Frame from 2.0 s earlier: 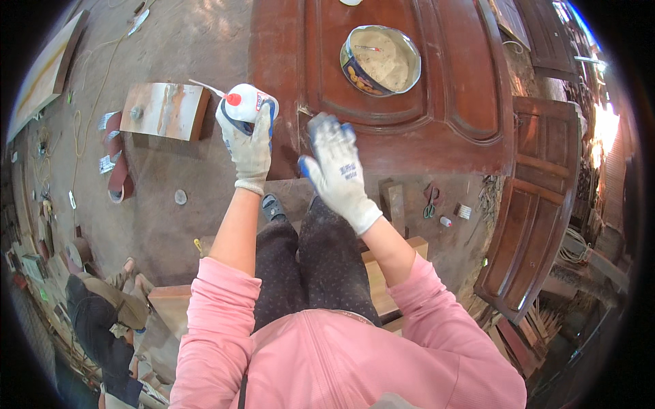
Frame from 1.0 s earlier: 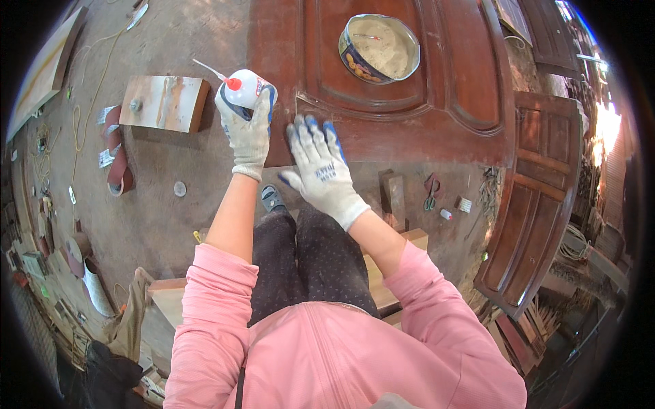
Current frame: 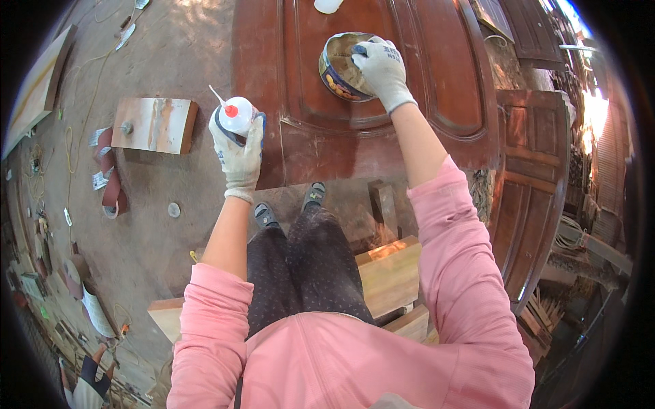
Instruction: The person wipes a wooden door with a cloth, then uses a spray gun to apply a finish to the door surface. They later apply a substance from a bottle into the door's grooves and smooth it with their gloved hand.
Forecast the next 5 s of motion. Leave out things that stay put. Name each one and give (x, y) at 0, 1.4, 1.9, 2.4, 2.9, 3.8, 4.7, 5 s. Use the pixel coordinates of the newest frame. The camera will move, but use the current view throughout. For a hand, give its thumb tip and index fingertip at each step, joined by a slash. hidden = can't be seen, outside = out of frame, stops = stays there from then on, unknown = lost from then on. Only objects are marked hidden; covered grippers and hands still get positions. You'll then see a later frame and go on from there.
right hand: (354, 53)/(357, 49) (276, 189)/(288, 147) (278, 199)/(282, 154) (288, 204)/(301, 160) (269, 203)/(274, 161) (264, 203)/(274, 157) (282, 220)/(287, 177) (360, 95)/(365, 81)

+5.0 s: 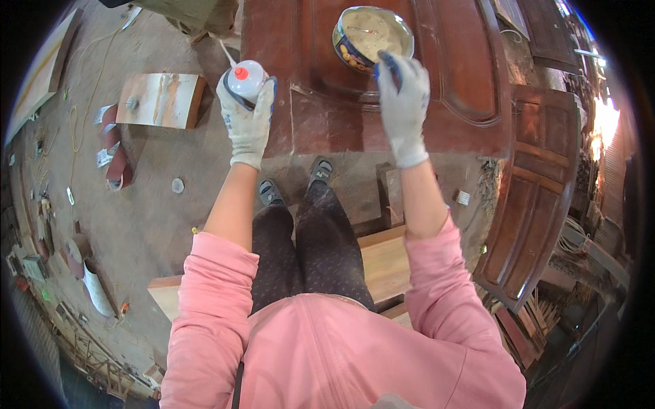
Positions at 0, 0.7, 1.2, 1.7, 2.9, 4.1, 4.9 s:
right hand: (377, 68)/(383, 55) (365, 27)/(371, 27) (300, 153)/(302, 127) (282, 149)/(297, 106) (275, 128)/(299, 87) (277, 114)/(295, 77) (296, 123)/(306, 85)

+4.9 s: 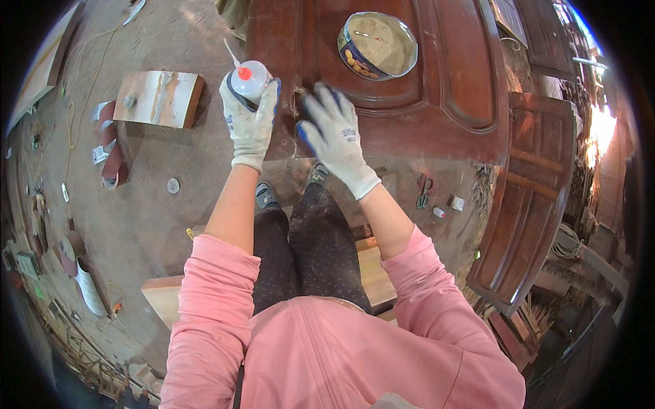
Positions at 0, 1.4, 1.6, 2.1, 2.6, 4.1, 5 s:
white glue bottle with red nozzle: (250, 80) (283, 116) (313, 162) (322, 173) (330, 167) stops
left hand: (277, 84)/(239, 71) (304, 126)/(273, 103) (326, 176)/(304, 146) (259, 104)/(236, 97) (256, 101)/(240, 98) (258, 103)/(242, 100) unknown
right hand: (297, 125)/(307, 87) (307, 176)/(324, 143) (300, 180)/(325, 143) (311, 188)/(327, 158) (319, 177)/(336, 154) (320, 161)/(323, 162) (321, 157)/(323, 161)

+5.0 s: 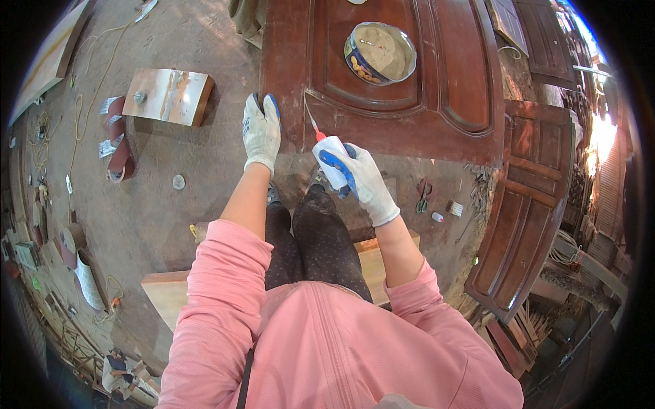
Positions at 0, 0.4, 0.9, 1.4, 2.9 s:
white glue bottle with red nozzle: (333, 160) (334, 158) (337, 157) (336, 157) (401, 132)
right hand: (327, 154)/(328, 159) (329, 148)/(328, 151) (332, 147)/(329, 152) (330, 154)/(330, 147) (380, 156)/(416, 101)

